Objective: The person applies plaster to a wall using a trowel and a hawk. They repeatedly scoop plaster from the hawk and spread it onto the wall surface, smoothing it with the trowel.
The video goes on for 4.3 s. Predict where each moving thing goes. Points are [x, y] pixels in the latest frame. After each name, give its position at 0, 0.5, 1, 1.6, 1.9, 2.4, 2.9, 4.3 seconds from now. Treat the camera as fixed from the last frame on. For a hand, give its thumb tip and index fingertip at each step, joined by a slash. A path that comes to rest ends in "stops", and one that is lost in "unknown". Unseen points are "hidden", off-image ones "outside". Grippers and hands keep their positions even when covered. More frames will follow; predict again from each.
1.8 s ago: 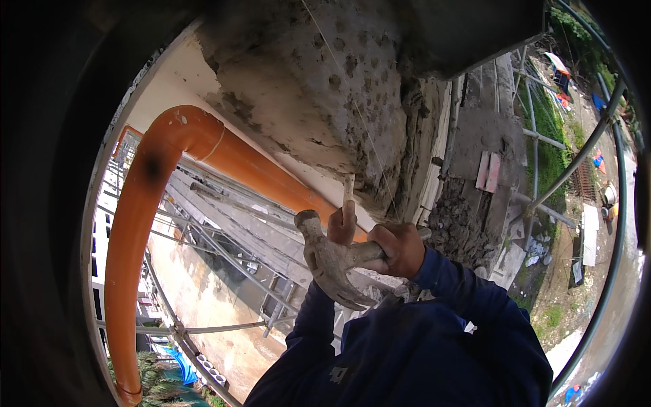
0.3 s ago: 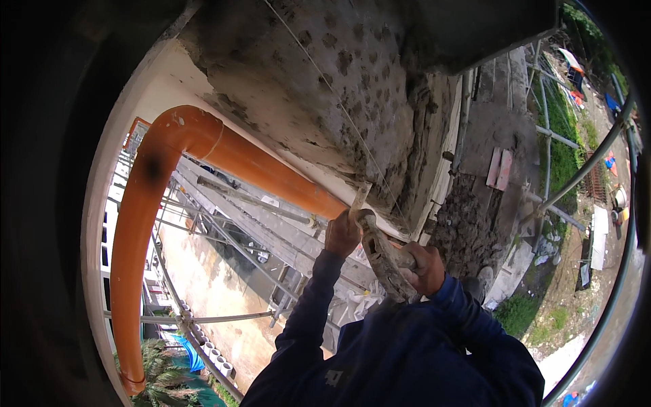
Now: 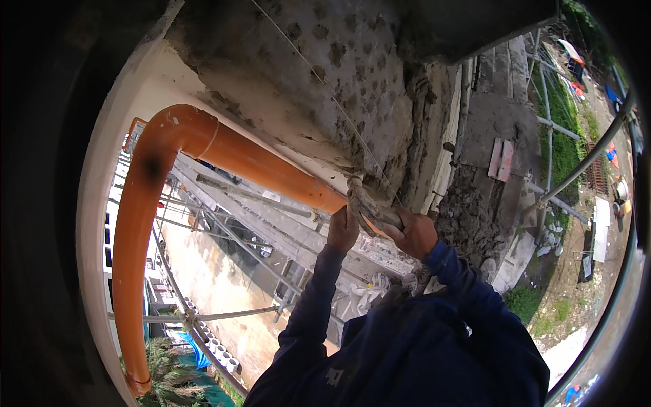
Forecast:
mortar-coated claw hammer: [378, 214] [367, 232] [344, 234] [381, 228] [363, 243] [398, 268] [402, 260] [372, 211]
flat metal chisel: [351, 198] [341, 192] [352, 192] [365, 210] [353, 192] [351, 195] [355, 198] [344, 193]
left hand: [354, 214]/[357, 208] [344, 207]/[351, 213] [353, 201]/[359, 218] [363, 217]/[368, 230] [355, 210]/[349, 212] [352, 206]/[344, 213] [355, 208]/[342, 214] [346, 201]/[334, 210]
right hand: [380, 233]/[397, 223] [373, 249]/[388, 232] [353, 243]/[370, 215] [386, 247]/[406, 240] [368, 263]/[384, 244] [381, 256]/[390, 240] [386, 263]/[392, 250] [371, 234]/[377, 224]

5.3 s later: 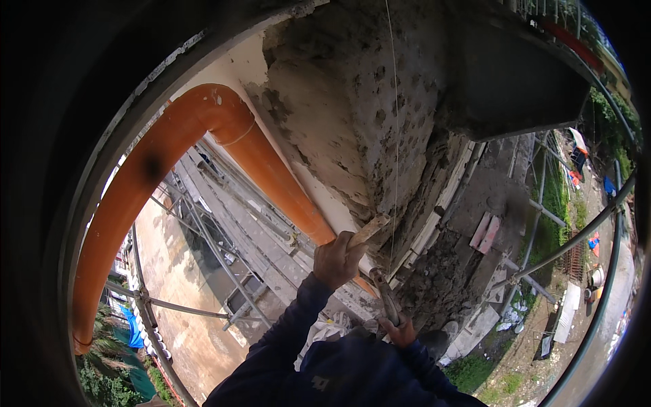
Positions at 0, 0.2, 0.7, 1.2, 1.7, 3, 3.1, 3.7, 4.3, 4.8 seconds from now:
mortar-coated claw hammer: [388, 299] [409, 293] [444, 300] [421, 270] [391, 227] [421, 287] [424, 287] [447, 285] [404, 235] [398, 242]
flat metal chisel: [366, 232] [371, 225] [371, 222] [366, 220] [353, 219] [369, 230] [369, 230] [369, 225] stops
left hand: [361, 246]/[352, 242] [365, 242]/[356, 243] [371, 238]/[361, 243] [367, 237]/[358, 240] [359, 234]/[352, 240] [372, 244]/[362, 248] [372, 243]/[362, 247] [371, 237]/[361, 242] [372, 232]/[361, 240] [371, 231]/[361, 239]
right hand: [381, 321]/[386, 321] [395, 311]/[397, 301] [409, 291]/[410, 275] [408, 281]/[404, 266] [399, 261]/[400, 253] [423, 300]/[420, 283] [422, 300]/[420, 283] [424, 284]/[419, 270] [408, 264]/[409, 253] [405, 260]/[407, 251]

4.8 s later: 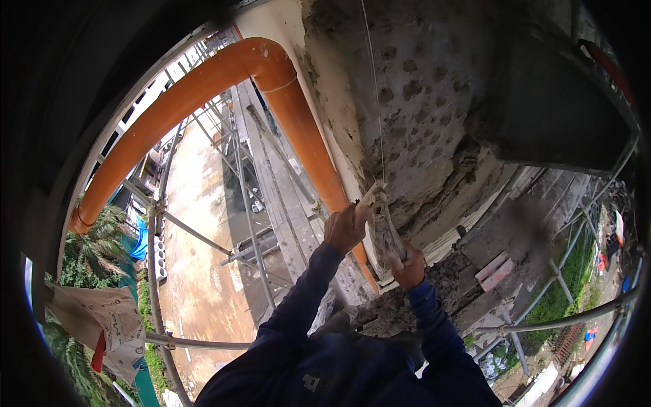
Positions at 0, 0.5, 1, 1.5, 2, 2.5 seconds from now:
mortar-coated claw hammer: [390, 231] [409, 254] [425, 300] [396, 230] [401, 219] [421, 248]
right hand: [388, 251]/[396, 245] [398, 272]/[398, 252] [394, 273]/[397, 250] [392, 253]/[399, 246] [395, 242]/[403, 228] [397, 265]/[399, 250]

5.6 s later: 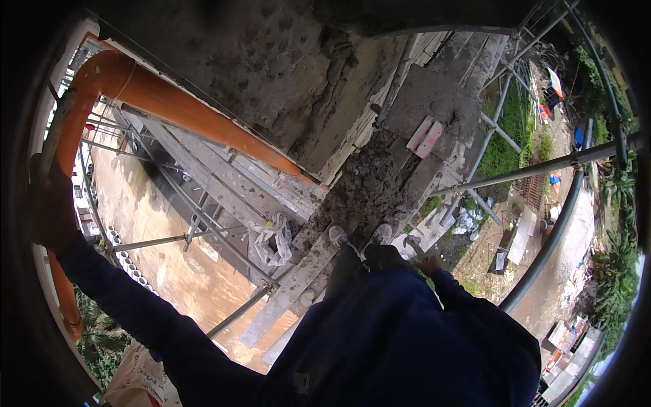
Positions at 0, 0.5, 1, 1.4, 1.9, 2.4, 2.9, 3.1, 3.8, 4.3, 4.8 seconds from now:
mortar-coated claw hammer: [417, 249] [360, 195] [341, 145] [315, 128] [315, 125] [240, 57] [301, 99] [356, 143] [359, 111] [236, 53] [306, 52]
flat metal chisel: [55, 132] [101, 145] [178, 70] [171, 61] [186, 59] [172, 62] [192, 63] [198, 59] [188, 56] [179, 62] [184, 53]
left hand: [50, 152]/[42, 151] [86, 168]/[73, 181] [182, 98]/[185, 105] [181, 80]/[188, 86] [192, 76]/[189, 80] [188, 74]/[188, 72] [199, 81]/[200, 80] [200, 80]/[202, 80] [193, 74]/[203, 75] [185, 67]/[203, 69] [194, 69]/[211, 73]
right hand: [415, 267]/[428, 267] [359, 230]/[368, 227] [341, 195]/[328, 170] [315, 171]/[305, 150] [272, 127]/[269, 105] [262, 92]/[260, 80] [287, 146]/[289, 116] [283, 137]/[274, 113] [274, 125]/[254, 91] [254, 89]/[256, 71] [262, 92]/[262, 74]

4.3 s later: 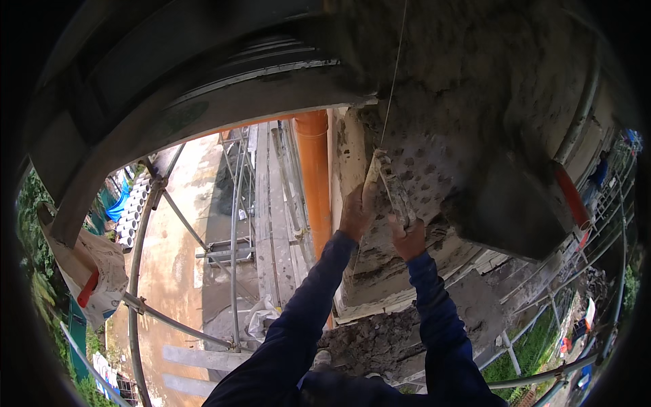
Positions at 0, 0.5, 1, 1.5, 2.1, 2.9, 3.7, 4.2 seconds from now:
mortar-coated claw hammer: [399, 198] [432, 230] [415, 253] [417, 258] [429, 298] [431, 290] [414, 265] [395, 229]
flat metal chisel: [372, 174] [375, 169] [372, 190] [373, 194] [376, 192] [379, 187] [374, 203] [376, 204]
left hand: [377, 183]/[377, 190] [375, 186]/[376, 194] [369, 202]/[373, 210] [371, 205]/[368, 207] [372, 203]/[371, 202] [377, 199]/[374, 205] [371, 215]/[370, 214] [375, 213]/[371, 212]
right hand: [393, 227]/[398, 217] [396, 233]/[402, 222] [399, 258]/[403, 245] [394, 271]/[402, 259] [387, 266]/[397, 248] [401, 259]/[403, 243] [392, 275]/[400, 266] [387, 253]/[399, 245]

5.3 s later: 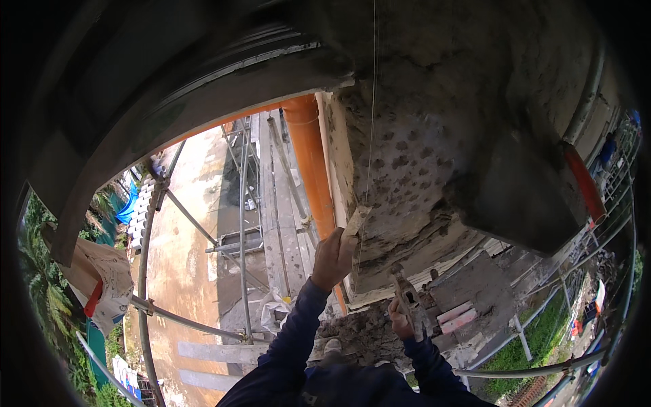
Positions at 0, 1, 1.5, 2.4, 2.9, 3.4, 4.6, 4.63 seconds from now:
mortar-coated claw hammer: [407, 301] [385, 205] [394, 209] [390, 258] [367, 229] [404, 253] [364, 224] [363, 228]
flat metal chisel: [355, 224] [356, 183] [355, 181] [347, 196] [339, 190] [344, 189] [342, 190] [339, 194]
left hand: [356, 237]/[352, 236] [355, 199]/[346, 206] [351, 200]/[339, 208] [336, 206]/[321, 206] [324, 197]/[315, 195] [319, 198]/[318, 196] [324, 202]/[325, 200] [323, 202]/[325, 201]
right hand: [388, 307]/[388, 304] [379, 241]/[384, 227] [381, 239]/[380, 239] [371, 275]/[376, 269] [355, 250]/[359, 241] [383, 270]/[374, 266] [358, 260]/[356, 256] [352, 253]/[353, 253]

